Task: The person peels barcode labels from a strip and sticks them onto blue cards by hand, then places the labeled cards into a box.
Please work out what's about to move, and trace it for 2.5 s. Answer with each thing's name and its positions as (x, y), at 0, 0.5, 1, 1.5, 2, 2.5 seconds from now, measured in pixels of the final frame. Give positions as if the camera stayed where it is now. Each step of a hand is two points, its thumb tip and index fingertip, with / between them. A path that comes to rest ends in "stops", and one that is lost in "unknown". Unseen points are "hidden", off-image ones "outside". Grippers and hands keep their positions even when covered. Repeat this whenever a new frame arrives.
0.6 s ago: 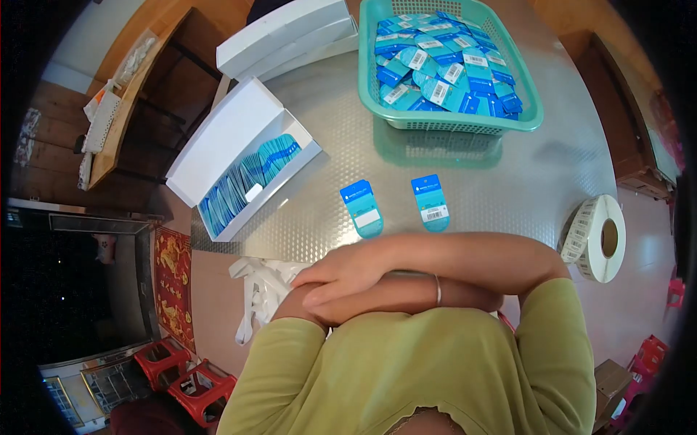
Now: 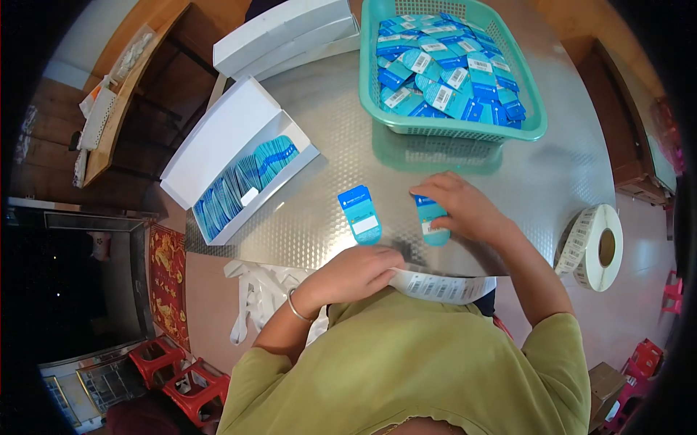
blue card with barcode: (432, 217) (450, 200) hidden hidden hidden hidden
blue card with blank white patch: (360, 214) (360, 214) (360, 214) (390, 212) (414, 206) (414, 206)
white barcode label strip: (438, 287) (446, 284) (448, 285) (435, 282) (420, 272) (426, 265)
left hand: (394, 277)/(396, 273) (405, 277)/(400, 274) (408, 274)/(409, 270) (411, 280)/(408, 279) (409, 258)/(414, 263) (400, 261)/(400, 260)
right hand: (435, 227)/(416, 191) (466, 186)/(453, 166) (406, 198)/(386, 171) (408, 249)/(392, 207) (424, 268)/(408, 235) (440, 237)/(438, 228)

